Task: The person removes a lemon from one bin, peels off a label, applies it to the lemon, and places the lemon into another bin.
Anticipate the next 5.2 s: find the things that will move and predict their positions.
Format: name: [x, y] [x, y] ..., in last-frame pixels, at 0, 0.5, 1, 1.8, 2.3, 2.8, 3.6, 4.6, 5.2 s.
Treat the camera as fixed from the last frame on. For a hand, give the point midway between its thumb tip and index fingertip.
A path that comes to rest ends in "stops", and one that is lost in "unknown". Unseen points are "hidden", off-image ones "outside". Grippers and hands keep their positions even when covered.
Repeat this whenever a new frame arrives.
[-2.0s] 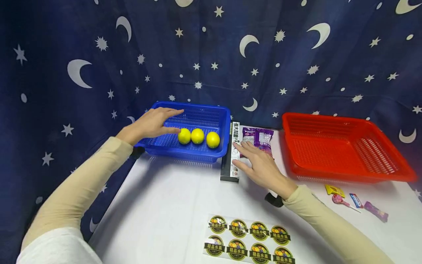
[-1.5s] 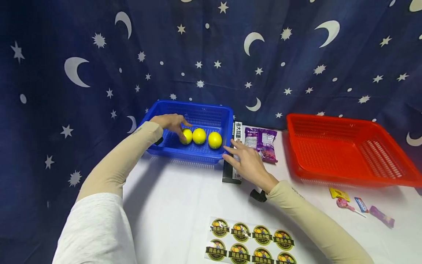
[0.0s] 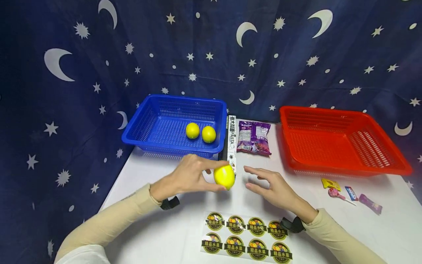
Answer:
yellow lemon: [224, 176] [236, 192] [234, 189] [234, 189] [234, 189] [234, 190] [234, 188] [236, 188] [312, 133]
round black and gold sticker: [215, 221] [215, 221] [215, 221] [216, 220] [236, 181] [235, 184] [236, 183] [236, 184] [313, 129]
left hand: [227, 176] [241, 192] [232, 188] [213, 221] [234, 182] [234, 182] [236, 177] [236, 186] [289, 158]
right hand: [247, 177] [243, 189] [246, 190] [250, 231] [246, 192] [239, 187] [239, 184] [232, 190] [310, 134]

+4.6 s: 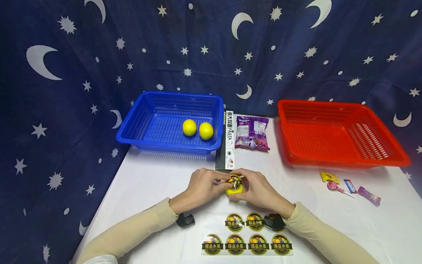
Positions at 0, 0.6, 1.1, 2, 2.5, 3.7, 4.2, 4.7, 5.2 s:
yellow lemon: [234, 186] [311, 128] [298, 132] [298, 140] stops
yellow lemon: [189, 128] [189, 128] [189, 128] [189, 128] [189, 128] [189, 123] [217, 156] [235, 188] [233, 189]
round black and gold sticker: [235, 182] [312, 123] [298, 128] [297, 134] stops
left hand: [234, 183] [288, 153] [299, 150] [290, 143] [214, 108] [194, 122] [221, 157] [242, 190] [232, 188]
right hand: [230, 188] [309, 128] [298, 131] [301, 120] [239, 139] [220, 152] [240, 170] [240, 185] [239, 187]

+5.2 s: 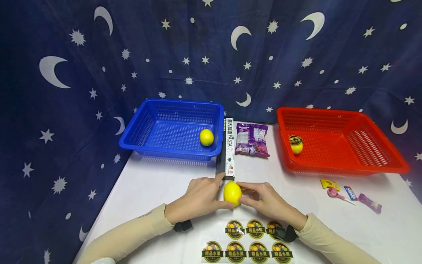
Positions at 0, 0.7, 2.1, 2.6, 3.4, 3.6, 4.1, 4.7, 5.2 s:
yellow lemon: [232, 194] [233, 192] [233, 192] [232, 193] [233, 194] [233, 194] [235, 194] [315, 144] [312, 144]
round black and gold sticker: [235, 230] [235, 233] [239, 215] [233, 191] [233, 189] [234, 189] [237, 192] [317, 141] [313, 141]
left hand: [231, 193] [233, 235] [239, 214] [236, 185] [232, 189] [232, 189] [234, 193] [277, 165] [298, 156]
right hand: [238, 192] [251, 233] [249, 224] [234, 192] [238, 190] [238, 191] [232, 196] [314, 145] [313, 142]

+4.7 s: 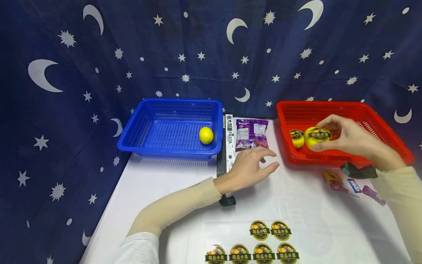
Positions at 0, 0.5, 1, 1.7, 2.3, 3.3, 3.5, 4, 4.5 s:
yellow lemon: [206, 136] [206, 136] [206, 136] [206, 136] [206, 136] [206, 133] [207, 126] [230, 184] [240, 194]
left hand: [279, 161] [300, 150] [300, 151] [264, 131] [207, 126] [210, 132] [212, 126] [234, 183] [244, 194]
right hand: [316, 139] [315, 135] [316, 141] [296, 127] [221, 156] [221, 160] [227, 162] [248, 185] [243, 194]

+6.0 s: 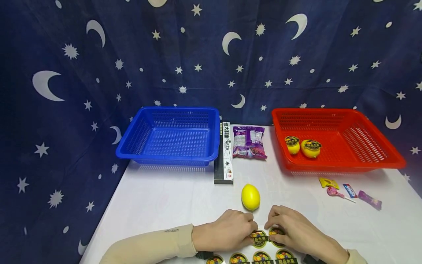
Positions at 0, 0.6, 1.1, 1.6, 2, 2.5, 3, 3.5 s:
round black and gold sticker: [259, 238] [254, 203] [252, 195] [253, 194] [250, 193] [250, 196] [250, 195] [259, 191]
left hand: [254, 240] [253, 203] [249, 190] [253, 192] [251, 193] [249, 195] [248, 195] [258, 190]
right hand: [270, 237] [261, 210] [251, 198] [254, 195] [254, 196] [256, 197] [252, 197] [259, 196]

